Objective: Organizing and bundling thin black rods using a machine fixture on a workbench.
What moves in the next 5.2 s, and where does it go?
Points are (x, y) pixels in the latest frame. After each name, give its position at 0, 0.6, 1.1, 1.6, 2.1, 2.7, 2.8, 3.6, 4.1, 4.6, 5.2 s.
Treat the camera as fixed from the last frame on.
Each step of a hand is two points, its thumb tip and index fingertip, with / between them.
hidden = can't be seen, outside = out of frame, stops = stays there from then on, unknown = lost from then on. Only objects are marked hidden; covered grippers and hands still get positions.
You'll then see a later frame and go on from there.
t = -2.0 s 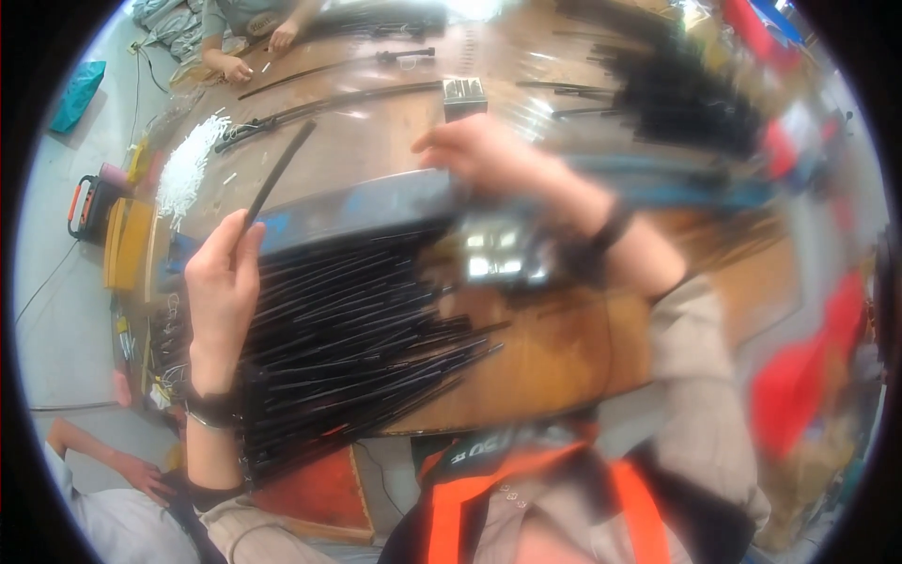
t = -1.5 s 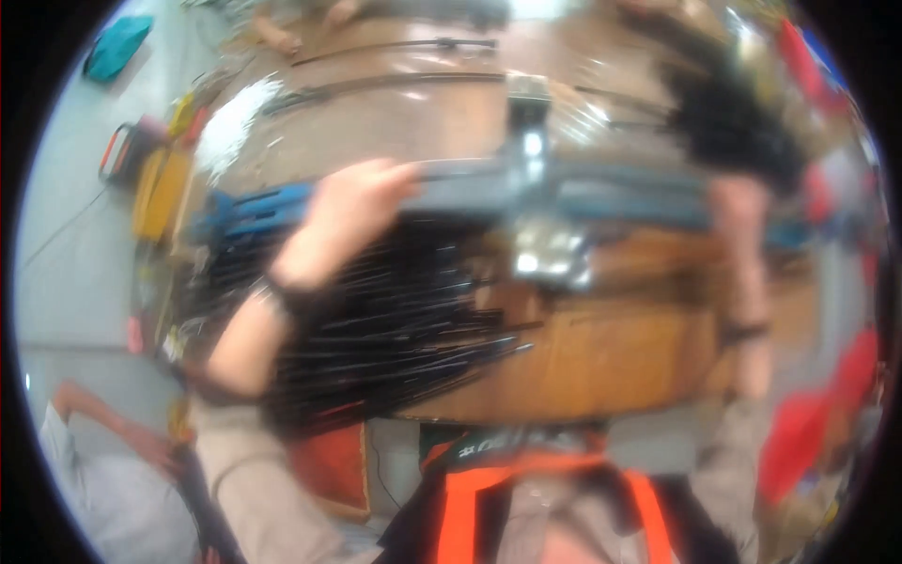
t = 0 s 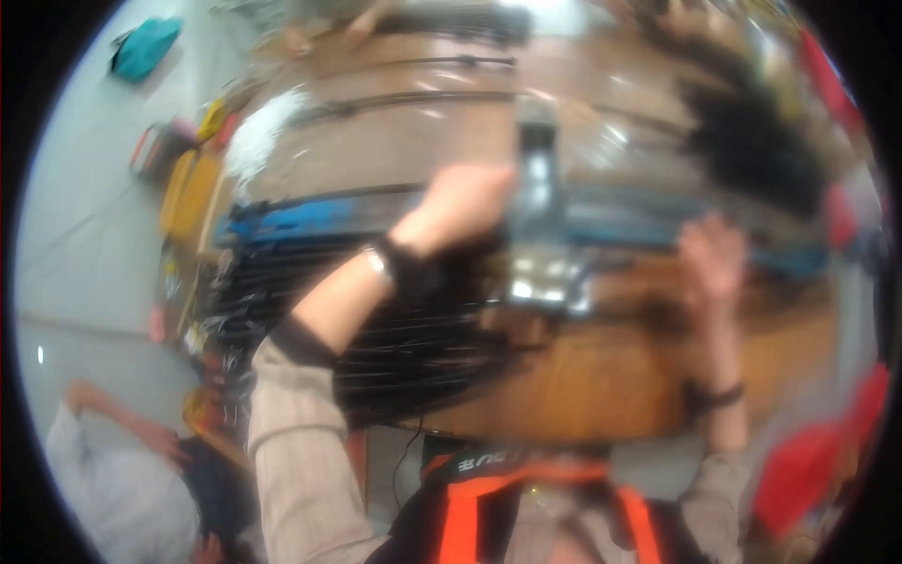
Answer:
black rod with end fitting: (411, 189) (414, 194) (388, 142) (373, 151) stops
black rod with end fitting: hidden hidden hidden (360, 247) (368, 305) (427, 303) (456, 234) (439, 197) (388, 193) (308, 187) (286, 201)
long thin coil spring: hidden hidden (664, 319) (657, 314) (656, 313) (671, 337) (709, 295) (698, 276) (687, 264) (652, 115) (473, 156)
left hand: (507, 191)/(499, 191) (499, 189)/(495, 193) (438, 152)/(445, 149) (418, 251)/(416, 249) (490, 327)/(491, 318) (534, 334)/(555, 323) (548, 289)/(583, 271) (520, 230)/(556, 217) (437, 211)/(452, 194) (314, 194)/(312, 188) (289, 213)/(285, 204)
right hand: (690, 253)/(687, 236) (623, 283)/(624, 260) (595, 345)/(590, 332) (585, 349)/(585, 345) (581, 340)/(585, 339) (606, 341)/(618, 313) (672, 304)/(687, 279) (656, 281)/(669, 253) (656, 263)/(666, 244) (544, 172)/(535, 161) (489, 177)/(486, 168)

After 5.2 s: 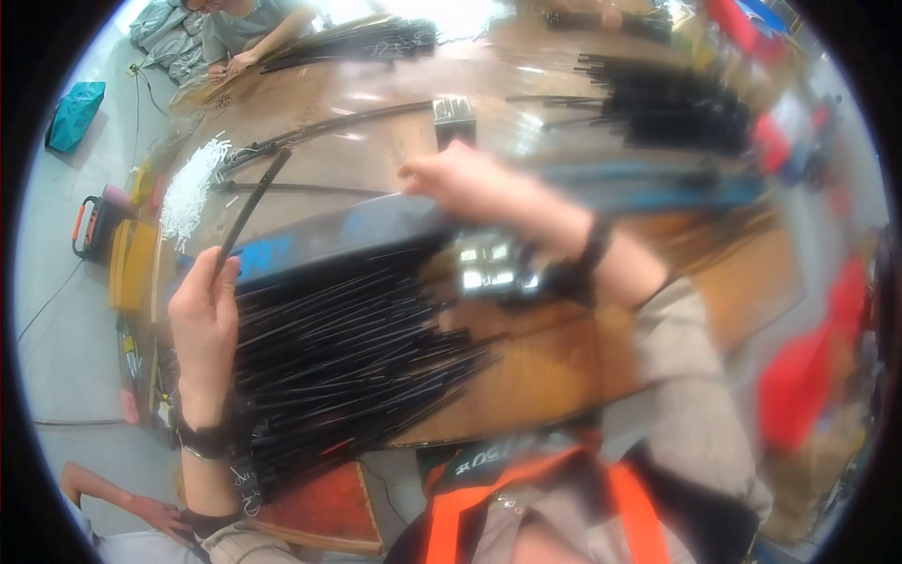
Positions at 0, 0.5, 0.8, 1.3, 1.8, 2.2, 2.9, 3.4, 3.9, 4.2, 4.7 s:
black rod with end fitting: (224, 254) (251, 249) (326, 207) (337, 210) (343, 216) (339, 218) (322, 185) (311, 163) stops
black rod with end fitting: hidden hidden hidden hidden hidden hidden (323, 372) (331, 389) (411, 373) (468, 221) (525, 181)
long thin coil spring: (395, 169) (494, 132) hidden hidden hidden hidden hidden hidden hidden hidden hidden
long thin coil spring: hidden hidden hidden hidden hidden hidden (580, 290) (569, 308) (568, 308) (667, 227) (679, 211)
left hand: (230, 261)/(225, 253) (263, 248)/(258, 235) (420, 192)/(406, 192) (439, 196)/(422, 196) (428, 191)/(418, 199) (427, 187)/(417, 195) (353, 380)/(345, 374) (466, 359)/(449, 361) (479, 355)/(486, 342) (488, 249)/(538, 214) (546, 202)/(583, 190)
right hand: (414, 186)/(409, 178) (584, 165)/(575, 164) (676, 167)/(675, 164) (677, 179)/(674, 171) (588, 238)/(589, 227) (561, 239)/(560, 229) (523, 325)/(522, 319) (517, 345)/(521, 343) (512, 347)/(504, 330) (630, 241)/(637, 216) (647, 219)/(657, 197)

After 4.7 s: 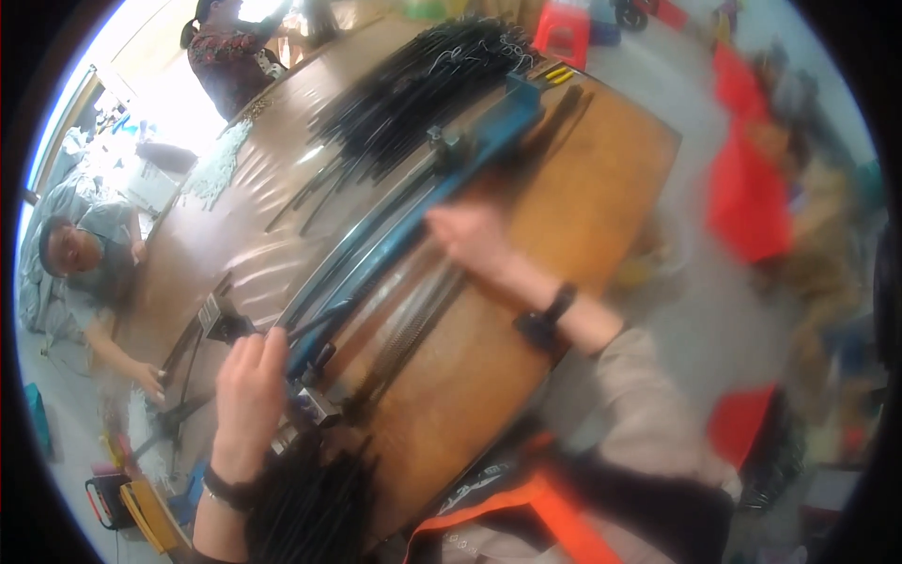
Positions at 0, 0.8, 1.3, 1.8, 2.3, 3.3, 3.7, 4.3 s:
black rod with end fitting: (247, 367) (201, 451) (152, 491) (168, 493) (202, 428) (220, 421) (220, 423) (187, 417)
long thin coil spring: (440, 211) (286, 247) (194, 279) (218, 388) hidden hidden hidden hidden
left hand: (280, 357)/(294, 324) (205, 447)/(198, 423) (157, 492)/(146, 480) (172, 491)/(165, 483) (242, 378)/(238, 384) (246, 374)/(247, 379) (246, 379)/(246, 384) (218, 406)/(211, 404)
right hand: (415, 249)/(405, 223) (341, 323)/(329, 301) (222, 361)/(220, 356) (236, 376)/(237, 371) (416, 177)/(412, 174) (373, 323)/(355, 309) (354, 345)/(340, 332) (393, 407)/(384, 404)

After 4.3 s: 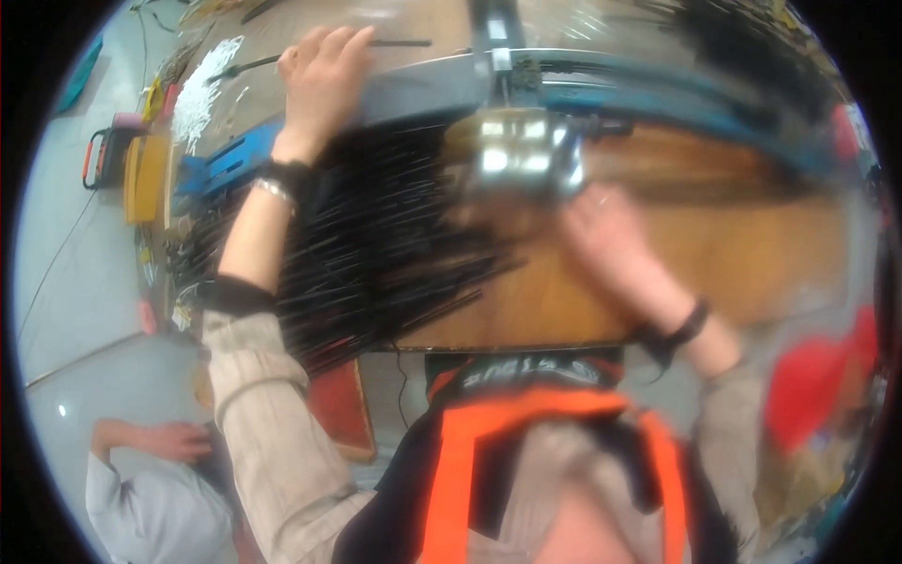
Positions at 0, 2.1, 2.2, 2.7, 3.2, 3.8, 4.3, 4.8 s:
black rod with end fitting: hidden (583, 100) (578, 105) (498, 88) (410, 123) (213, 71) (211, 156) (278, 123)
long thin coil spring: (662, 195) (728, 172) (718, 172) (711, 171) (682, 167) (631, 76) outside (615, 68)
left hand: (380, 65)/(375, 57) (596, 114)/(637, 108) (594, 113)/(634, 104) (522, 100)/(562, 84) (438, 136)/(486, 103) (215, 94)/(214, 79) (216, 161)/(213, 147) (362, 103)/(362, 94)
right hand: (577, 230)/(577, 220) (729, 151)/(750, 137) (725, 149)/(744, 134) (670, 166)/(675, 137) (643, 162)/(655, 128) (623, 89)/(620, 74) (463, 51)/(458, 42) (732, 96)/(729, 90)

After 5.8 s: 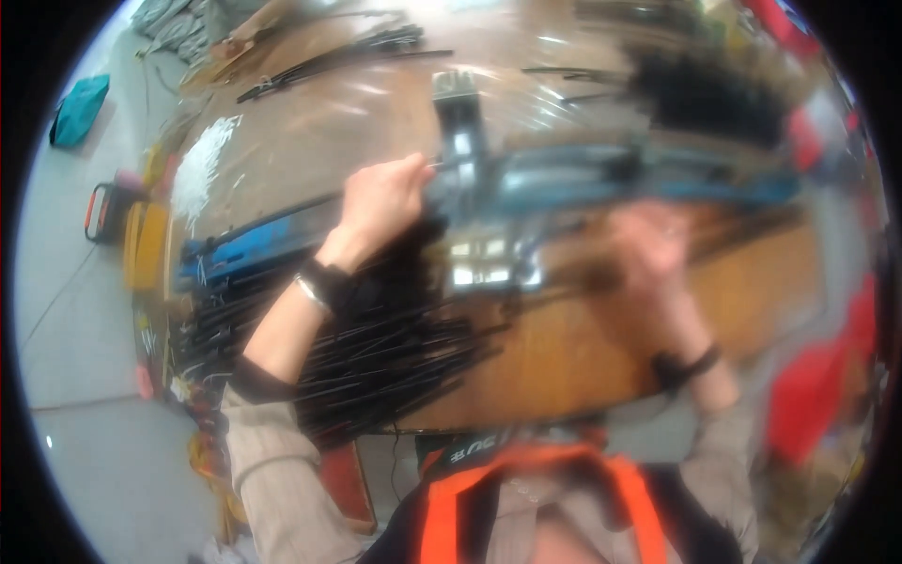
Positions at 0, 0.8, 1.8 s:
left hand: (422, 174)/(418, 180) (407, 159)/(401, 161) (387, 346)/(376, 343)
right hand: (623, 234)/(622, 212) (566, 275)/(567, 250) (521, 319)/(520, 304)

